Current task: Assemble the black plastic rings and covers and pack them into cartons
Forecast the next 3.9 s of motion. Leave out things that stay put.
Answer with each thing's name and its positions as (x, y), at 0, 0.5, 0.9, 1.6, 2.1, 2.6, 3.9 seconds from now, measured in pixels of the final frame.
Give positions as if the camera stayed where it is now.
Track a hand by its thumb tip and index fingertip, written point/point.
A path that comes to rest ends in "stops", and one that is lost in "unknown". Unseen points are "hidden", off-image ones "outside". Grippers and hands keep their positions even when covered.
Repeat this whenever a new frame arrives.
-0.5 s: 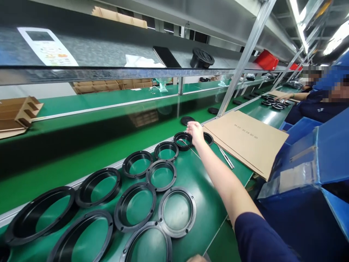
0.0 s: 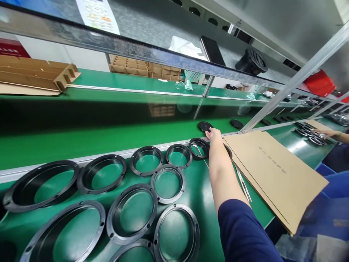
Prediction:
black round louvered cover: (205, 127) (195, 128) outside outside outside outside (219, 146)
right hand: (211, 126)/(209, 129) (200, 134)/(207, 142) outside outside/(99, 260) outside outside (213, 149)/(224, 139)

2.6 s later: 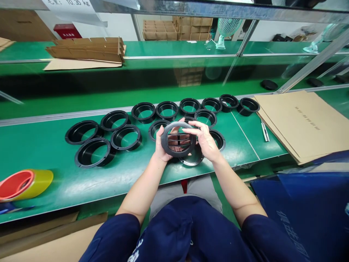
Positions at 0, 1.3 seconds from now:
black round louvered cover: (178, 140) (245, 98)
left hand: (163, 123)/(183, 120) (174, 123)/(183, 124)
right hand: (200, 134)/(182, 131) (238, 100)/(251, 93)

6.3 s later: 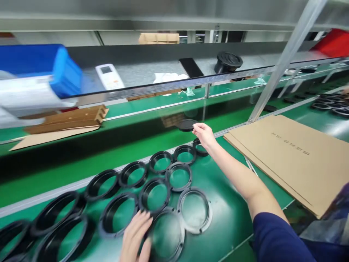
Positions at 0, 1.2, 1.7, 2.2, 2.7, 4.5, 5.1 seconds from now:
black round louvered cover: (187, 125) (126, 243) (127, 244) (127, 237) (188, 210) hidden hidden
black plastic flanged ring: (194, 210) (194, 210) (194, 210) (194, 210) hidden outside hidden
right hand: (194, 124)/(196, 127) (128, 237)/(130, 224) (143, 240)/(137, 214) outside/(133, 228) (176, 240)/(184, 189) outside outside

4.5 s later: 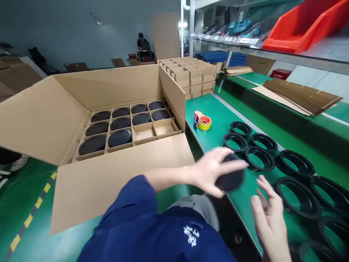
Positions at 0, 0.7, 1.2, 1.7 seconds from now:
black round louvered cover: (230, 172) (144, 132) hidden hidden
black plastic flanged ring: (230, 177) (145, 135) hidden hidden
left hand: (225, 195)/(244, 165) (155, 131)/(149, 125) unknown
right hand: (256, 202)/(263, 184) (238, 200)/(235, 195) (232, 188)/(230, 184) outside

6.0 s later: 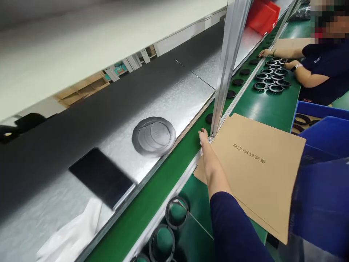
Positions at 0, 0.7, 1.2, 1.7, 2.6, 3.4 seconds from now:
black round louvered cover: (210, 119) (199, 129) outside hidden hidden outside
right hand: (199, 131)/(201, 128) (193, 130)/(194, 130) outside unknown

